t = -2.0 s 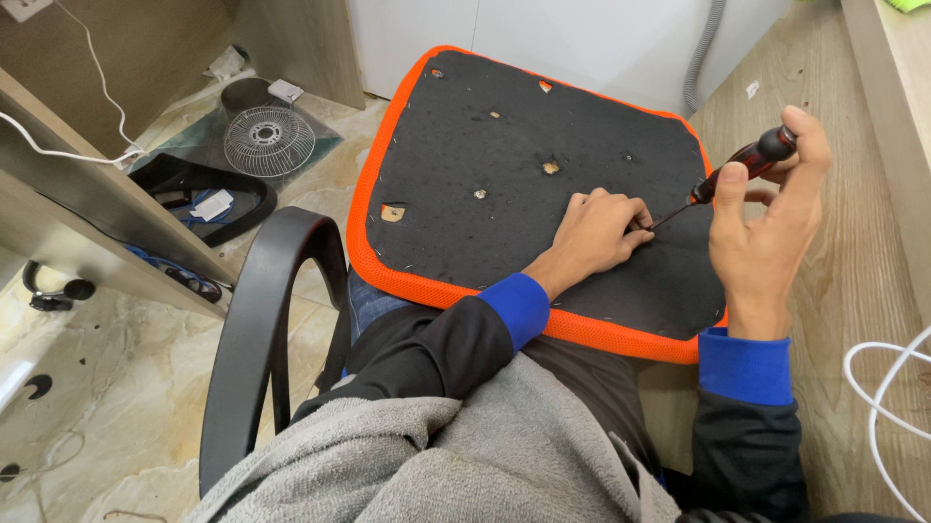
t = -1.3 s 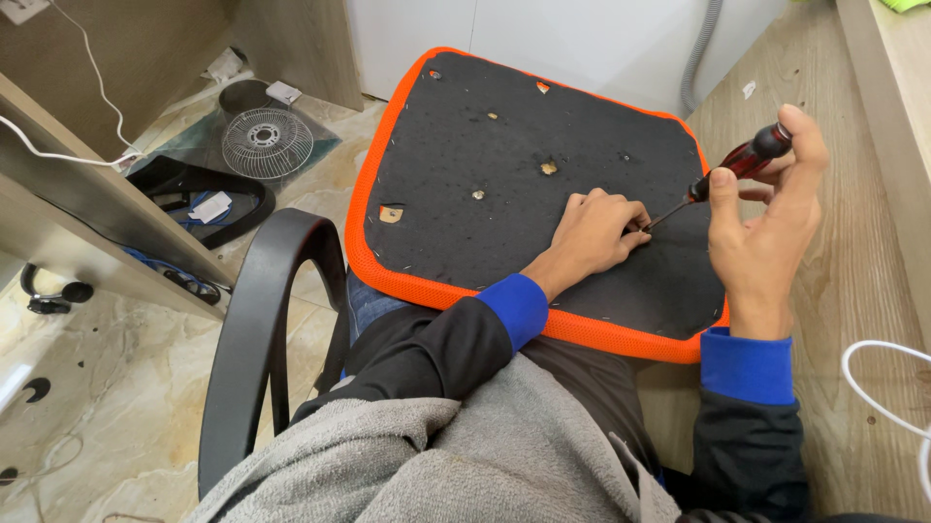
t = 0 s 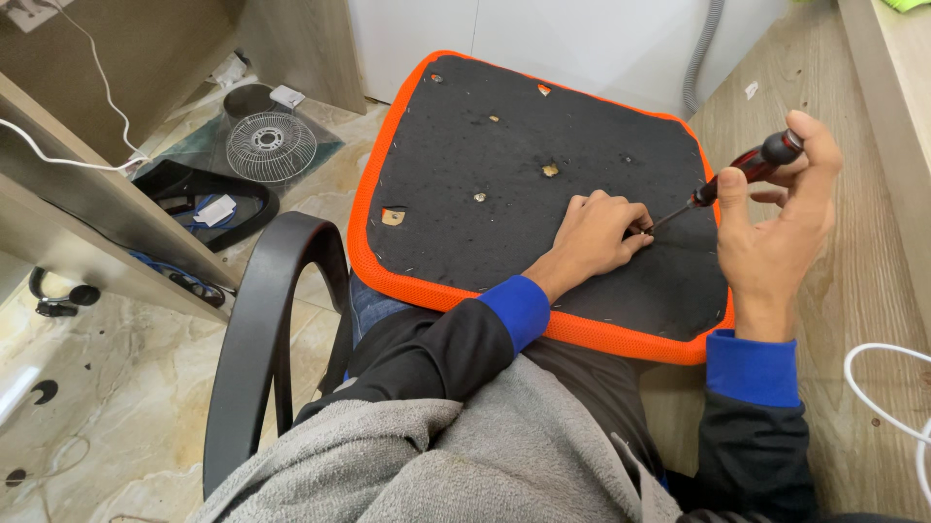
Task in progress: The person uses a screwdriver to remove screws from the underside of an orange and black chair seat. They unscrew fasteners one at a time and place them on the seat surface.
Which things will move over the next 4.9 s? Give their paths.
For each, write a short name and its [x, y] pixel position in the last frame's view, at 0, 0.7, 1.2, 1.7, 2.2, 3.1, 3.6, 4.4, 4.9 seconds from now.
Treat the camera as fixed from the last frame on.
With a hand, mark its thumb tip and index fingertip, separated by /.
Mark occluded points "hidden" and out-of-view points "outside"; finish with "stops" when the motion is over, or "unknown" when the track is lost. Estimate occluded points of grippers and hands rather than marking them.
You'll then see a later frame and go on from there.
left hand: [648, 241]/[645, 232] [649, 242]/[646, 232] [649, 241]/[644, 231] [647, 244]/[644, 219] [664, 278]/[642, 214] [663, 280]/[641, 218] [659, 273]/[640, 218] stops

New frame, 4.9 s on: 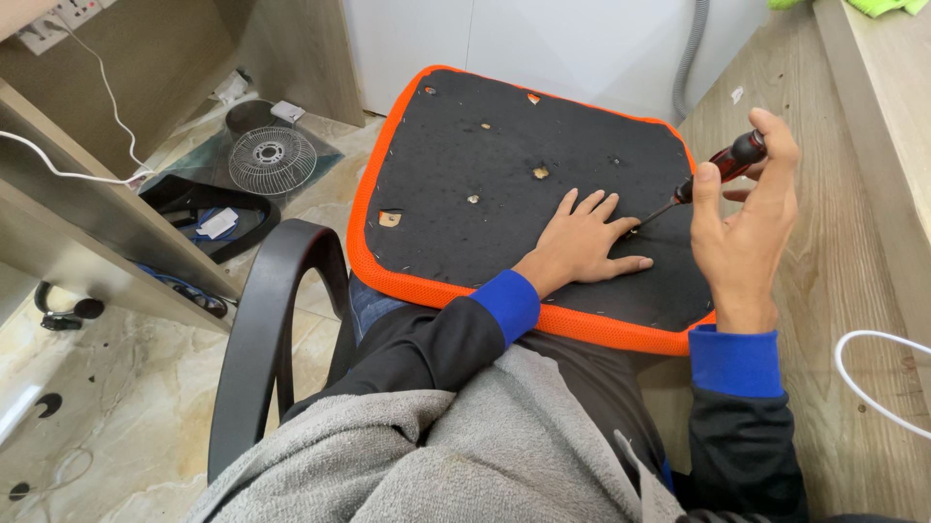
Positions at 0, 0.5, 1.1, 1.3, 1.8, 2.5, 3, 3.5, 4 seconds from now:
right hand: [705, 167]/[758, 118] [713, 172]/[770, 115] [722, 168]/[770, 120] [714, 164]/[767, 118] [721, 165]/[764, 119] [698, 162]/[751, 116] [710, 165]/[755, 122] [722, 172]/[770, 123] [726, 167]/[770, 116]

